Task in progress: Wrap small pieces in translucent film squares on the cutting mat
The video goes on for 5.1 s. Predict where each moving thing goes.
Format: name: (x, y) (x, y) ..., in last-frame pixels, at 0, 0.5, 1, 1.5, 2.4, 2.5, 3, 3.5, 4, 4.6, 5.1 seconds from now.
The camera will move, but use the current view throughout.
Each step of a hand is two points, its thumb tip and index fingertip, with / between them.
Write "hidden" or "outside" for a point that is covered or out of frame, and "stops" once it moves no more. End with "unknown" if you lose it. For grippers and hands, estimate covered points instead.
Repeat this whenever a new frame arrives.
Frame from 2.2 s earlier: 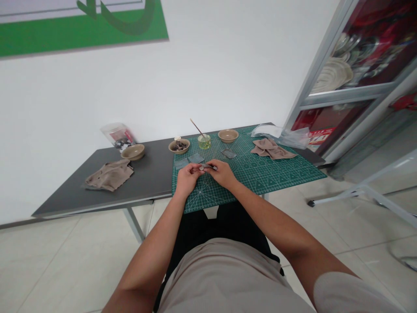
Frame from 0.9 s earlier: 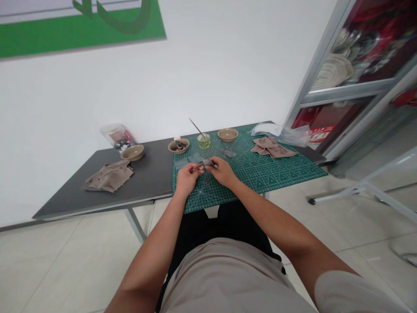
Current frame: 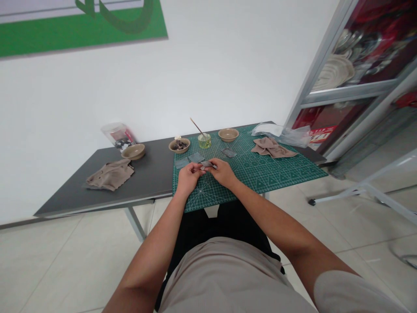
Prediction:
gray film square: (207, 164) (209, 165) (208, 166) (200, 178) (203, 174) stops
small dark piece: (201, 168) (202, 168) (199, 167) (196, 167) (205, 164) (204, 165) (204, 172) (205, 173) stops
left hand: (204, 172)/(202, 168) (204, 172)/(203, 167) (203, 169)/(197, 165) (197, 169)/(195, 167) (203, 177)/(202, 175) stops
right hand: (206, 168)/(206, 167) (206, 168)/(208, 168) (210, 163)/(211, 159) (197, 173)/(200, 162) (206, 169)/(204, 165) (206, 170)/(203, 166) (206, 173)/(204, 171) (205, 175)/(204, 176) (208, 174)/(206, 175) stops

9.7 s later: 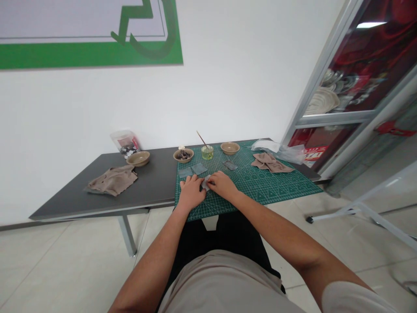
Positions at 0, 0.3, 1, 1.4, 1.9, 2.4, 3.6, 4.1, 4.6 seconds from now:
gray film square: (205, 184) (207, 182) (206, 183) (206, 183) (207, 182) (207, 183) (204, 184) (212, 180) (209, 176)
small dark piece: (207, 181) (211, 186) (207, 186) (208, 181) (211, 182) (209, 184) (204, 184) (207, 185) (201, 175)
left hand: (204, 188)/(205, 181) (204, 188)/(205, 181) (205, 189)/(205, 181) (205, 189)/(205, 181) (204, 188)/(205, 181) (205, 189)/(205, 181) (204, 188)/(205, 182) (205, 186)/(210, 184) (202, 176)/(202, 175)
right hand: (208, 184)/(208, 186) (211, 187)/(213, 189) (208, 188)/(208, 189) (208, 184)/(209, 185) (211, 185)/(211, 185) (210, 188)/(209, 188) (206, 187)/(205, 187) (210, 187)/(213, 179) (214, 179)/(214, 173)

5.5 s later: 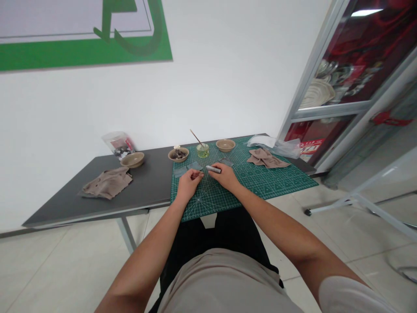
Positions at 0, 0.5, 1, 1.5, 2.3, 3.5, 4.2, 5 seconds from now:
gray film square: (214, 170) (213, 169) (206, 173) (200, 174) stops
right hand: (210, 172)/(210, 171) (211, 171)/(211, 169) (206, 175)/(201, 170) (203, 181)/(194, 172) (202, 182)/(195, 173) (204, 179)/(198, 171) stops

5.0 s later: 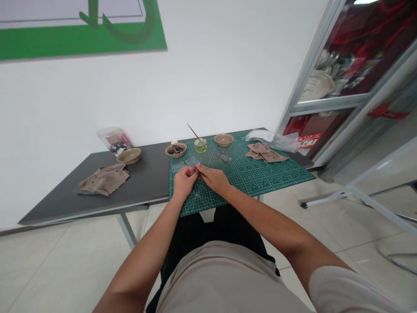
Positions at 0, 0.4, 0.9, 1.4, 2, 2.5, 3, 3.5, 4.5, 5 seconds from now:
right hand: (202, 175)/(195, 166) (201, 175)/(194, 168) (202, 175)/(194, 167) (201, 177)/(193, 170) (202, 175)/(195, 168) (206, 168)/(202, 161) (204, 171)/(199, 164) (202, 176)/(193, 170) (203, 173)/(196, 166) (201, 177)/(193, 170)

